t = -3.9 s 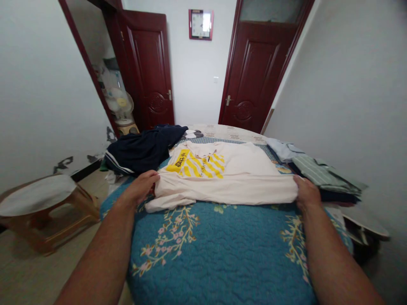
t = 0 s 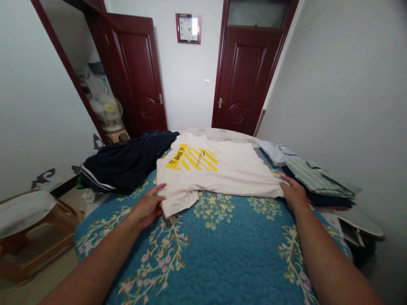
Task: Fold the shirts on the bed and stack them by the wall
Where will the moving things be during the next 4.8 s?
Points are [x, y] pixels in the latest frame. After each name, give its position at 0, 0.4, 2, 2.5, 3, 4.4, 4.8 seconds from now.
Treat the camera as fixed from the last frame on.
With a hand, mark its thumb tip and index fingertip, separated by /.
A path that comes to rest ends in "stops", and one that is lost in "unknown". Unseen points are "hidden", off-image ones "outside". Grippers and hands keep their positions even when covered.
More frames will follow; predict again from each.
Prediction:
left hand: [169, 194]/[166, 182] [184, 209]/[187, 200] [174, 183]/[168, 176] [163, 193]/[165, 191] [163, 201]/[163, 198] [179, 179]/[172, 170] [179, 178]/[170, 171]
right hand: [280, 183]/[281, 176] [279, 184]/[278, 178] [290, 189]/[291, 182] [297, 199]/[296, 193] [300, 205]/[297, 198] [256, 172]/[261, 168] [265, 174]/[268, 172]

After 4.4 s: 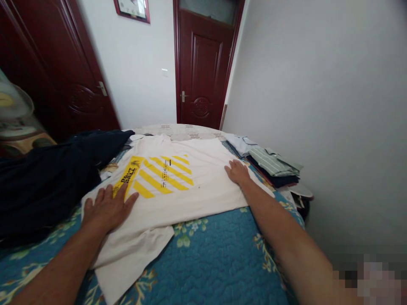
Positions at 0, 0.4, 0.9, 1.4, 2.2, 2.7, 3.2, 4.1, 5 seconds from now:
white T-shirt with yellow print: [184, 180] [185, 180] [185, 182] [183, 188] [185, 184] [184, 182] [184, 181] [180, 165] [180, 161]
left hand: [136, 194]/[125, 184] [136, 193]/[122, 185] [112, 204]/[118, 194] [104, 280]/[117, 258] [93, 280]/[94, 286] [94, 244]/[96, 250] [92, 235]/[93, 244] [115, 174]/[110, 175] [105, 186]/[102, 190]
right hand: [226, 167]/[229, 162] [234, 167]/[237, 165] [240, 178]/[241, 174] [221, 200]/[219, 199] [241, 199]/[235, 196] [257, 198]/[249, 193] [262, 195]/[258, 193] [234, 162]/[238, 156] [244, 157]/[242, 156]

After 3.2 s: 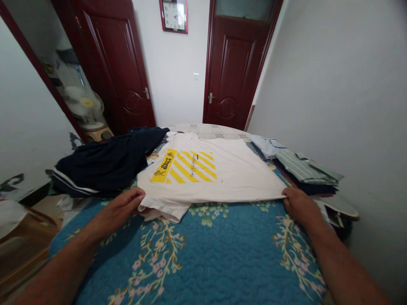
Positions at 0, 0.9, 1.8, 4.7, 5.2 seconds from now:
white T-shirt with yellow print: [210, 172] [205, 159] stops
left hand: [148, 197]/[146, 204] [158, 160]/[154, 160] [151, 168]/[148, 171] unknown
right hand: [287, 199]/[282, 196] [258, 162]/[263, 158] [269, 159]/[267, 157] [272, 168]/[271, 167] [272, 165]/[270, 165]

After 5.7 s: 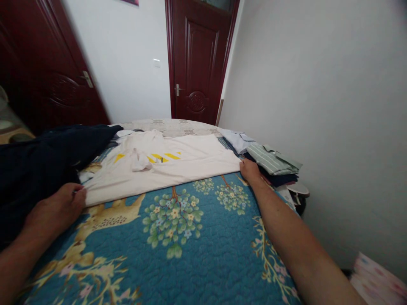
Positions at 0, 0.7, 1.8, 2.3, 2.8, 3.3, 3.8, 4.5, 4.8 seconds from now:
white T-shirt with yellow print: [170, 160] [176, 180] [185, 197] [178, 198] [180, 199] [184, 196] [181, 196] [186, 197] [186, 197]
left hand: [84, 188]/[82, 191] [40, 231]/[50, 224] [126, 210]/[132, 197] [134, 208]/[140, 194] [138, 214]/[143, 194] [137, 216]/[145, 194] [134, 214]/[144, 192] [119, 206]/[123, 189] [108, 207]/[109, 204]
right hand: [242, 162]/[242, 164] [260, 178]/[261, 182] [158, 224]/[153, 216] [159, 211]/[153, 200] [159, 209]/[153, 197] [158, 202]/[151, 192] [161, 205]/[154, 208] [171, 198]/[167, 191] [170, 185]/[171, 182]

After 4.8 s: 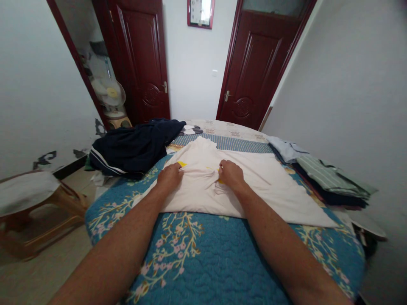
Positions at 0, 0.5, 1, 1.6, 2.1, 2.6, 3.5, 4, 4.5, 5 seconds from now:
left hand: [182, 171]/[180, 170] [175, 168]/[176, 166] [178, 166]/[181, 163] [187, 156]/[185, 158] [187, 166]/[189, 159] unknown
right hand: [221, 168]/[221, 167] [215, 171]/[215, 169] [203, 178]/[203, 179] [206, 199]/[202, 187] [207, 197]/[205, 185] [207, 199]/[203, 188] [214, 189]/[209, 185] [208, 191]/[203, 190] [220, 186]/[215, 180] [218, 180]/[215, 179]

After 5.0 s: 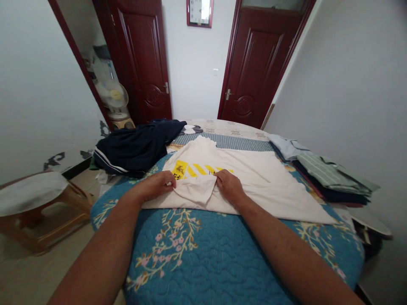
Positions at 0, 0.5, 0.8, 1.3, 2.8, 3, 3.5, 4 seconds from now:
left hand: [173, 189]/[175, 188] [168, 185]/[170, 185] [194, 180]/[197, 175] [207, 194]/[209, 180] [212, 202]/[217, 185] [212, 200]/[209, 178] stops
right hand: [217, 178]/[213, 177] [218, 180]/[215, 180] [213, 183]/[209, 177] [216, 181]/[215, 175] [251, 194]/[249, 182] [249, 195]/[248, 183] [265, 188]/[268, 180] [284, 186]/[292, 183]

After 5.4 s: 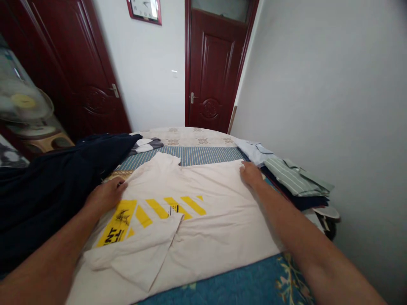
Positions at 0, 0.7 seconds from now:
left hand: [129, 182]/[127, 186] [129, 178]/[129, 177]

